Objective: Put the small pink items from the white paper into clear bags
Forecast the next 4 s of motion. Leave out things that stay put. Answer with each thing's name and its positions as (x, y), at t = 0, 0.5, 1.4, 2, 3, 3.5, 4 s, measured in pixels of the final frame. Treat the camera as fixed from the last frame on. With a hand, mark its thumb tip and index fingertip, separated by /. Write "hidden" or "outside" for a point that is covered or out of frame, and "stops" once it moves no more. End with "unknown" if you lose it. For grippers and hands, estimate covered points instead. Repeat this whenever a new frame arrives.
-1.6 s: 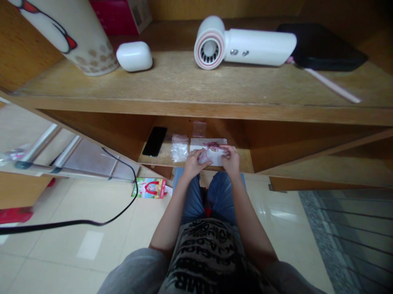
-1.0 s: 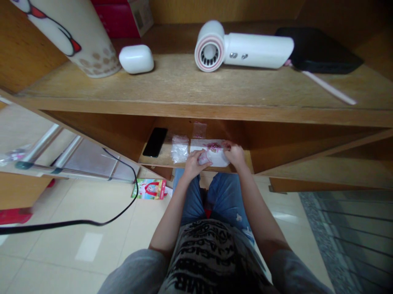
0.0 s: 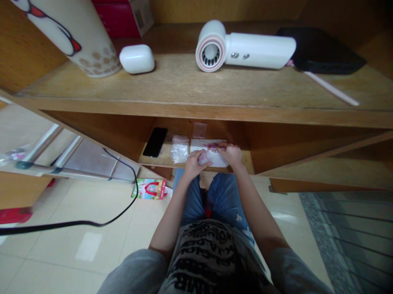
left hand: (211, 163)/(206, 151) (211, 163)/(206, 151) (208, 163)/(204, 150) (197, 152)/(194, 145) (202, 153)/(204, 155) stops
right hand: (217, 147)/(218, 147) (217, 151)/(217, 152) (208, 160)/(207, 161) (222, 154)/(218, 153) (219, 152)/(213, 156) stops

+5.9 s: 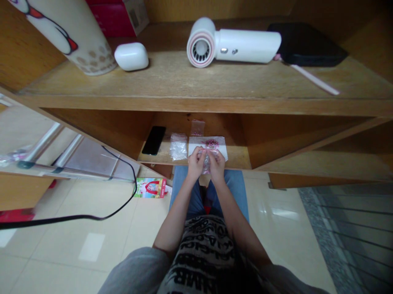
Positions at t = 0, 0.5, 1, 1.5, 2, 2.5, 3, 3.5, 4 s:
clear zip bag: (206, 162) (205, 163) (202, 161) (200, 132) (197, 128) stops
clear zip bag: (179, 147) (179, 147) (179, 147) (179, 147) (179, 147) (179, 147) (176, 145) (196, 150) (199, 152)
left hand: (206, 151)/(205, 154) (207, 152)/(206, 154) (200, 149)/(200, 151) (182, 149)/(183, 147) (181, 153)/(181, 150) (185, 154)/(180, 148) (183, 154)/(182, 152) (194, 156)/(196, 154) (199, 159)/(199, 153)
right hand: (209, 151)/(207, 152) (213, 152)/(210, 158) (207, 155)/(206, 159) (207, 129)/(206, 132) (200, 126)/(198, 127) (203, 129)/(204, 126) (217, 144)/(217, 144) (212, 147)/(209, 146) (209, 151)/(209, 150)

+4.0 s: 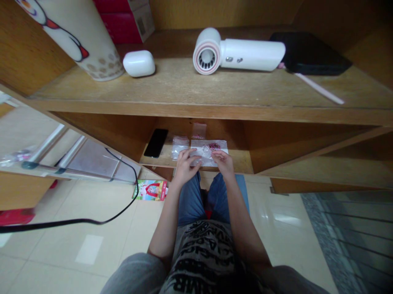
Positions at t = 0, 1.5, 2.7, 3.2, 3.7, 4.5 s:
left hand: (201, 163)/(201, 157) (206, 161)/(199, 146) (212, 164)/(208, 150) stops
right hand: (211, 154)/(211, 154) (210, 154)/(208, 152) (212, 156)/(210, 156) (225, 153)/(224, 153) (221, 151)/(221, 151) (218, 153)/(218, 154)

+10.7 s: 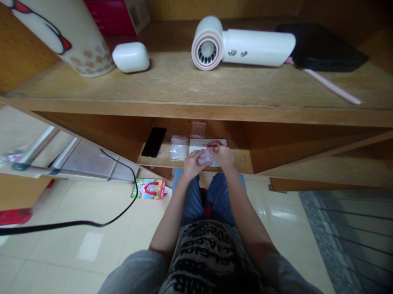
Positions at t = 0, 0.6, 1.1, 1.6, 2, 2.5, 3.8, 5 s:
clear zip bag: (205, 158) (205, 158) (205, 158) (205, 158) (205, 157) (209, 157) (209, 161) (208, 165)
left hand: (210, 164)/(205, 150) (210, 163)/(205, 150) (210, 163)/(205, 150) (210, 163)/(205, 150) (210, 163)/(204, 149) (202, 154)/(199, 147) (202, 151)/(204, 155) (207, 154)/(207, 158)
right hand: (210, 148)/(211, 146) (209, 148)/(210, 145) (210, 149)/(211, 146) (211, 157)/(209, 155) (209, 160)/(209, 160) (217, 153)/(215, 151) (217, 151)/(214, 158) (212, 153)/(210, 156)

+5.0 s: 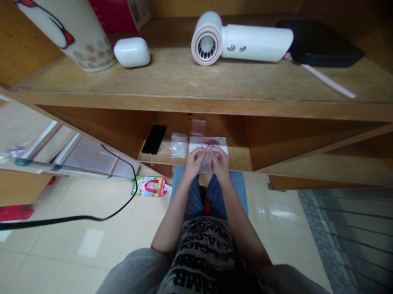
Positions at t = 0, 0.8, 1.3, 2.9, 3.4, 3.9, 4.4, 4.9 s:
clear zip bag: (207, 162) (207, 163) (207, 165) (198, 126) stops
clear zip bag: (179, 145) (179, 145) (179, 145) (179, 145) (179, 145) (179, 144) (188, 149) (196, 153)
left hand: (206, 150)/(207, 155) (209, 153)/(207, 159) (210, 155)/(208, 162) (181, 151)/(177, 146) (181, 151)/(176, 146) (178, 151)/(177, 146) (182, 149)/(182, 146) (196, 154)/(194, 144)
right hand: (211, 150)/(209, 153) (211, 152)/(211, 160) (211, 153)/(210, 163) (201, 125)/(200, 126) (205, 128)/(203, 127) (203, 128)/(202, 127) (197, 138)/(196, 136) (204, 152)/(204, 153)

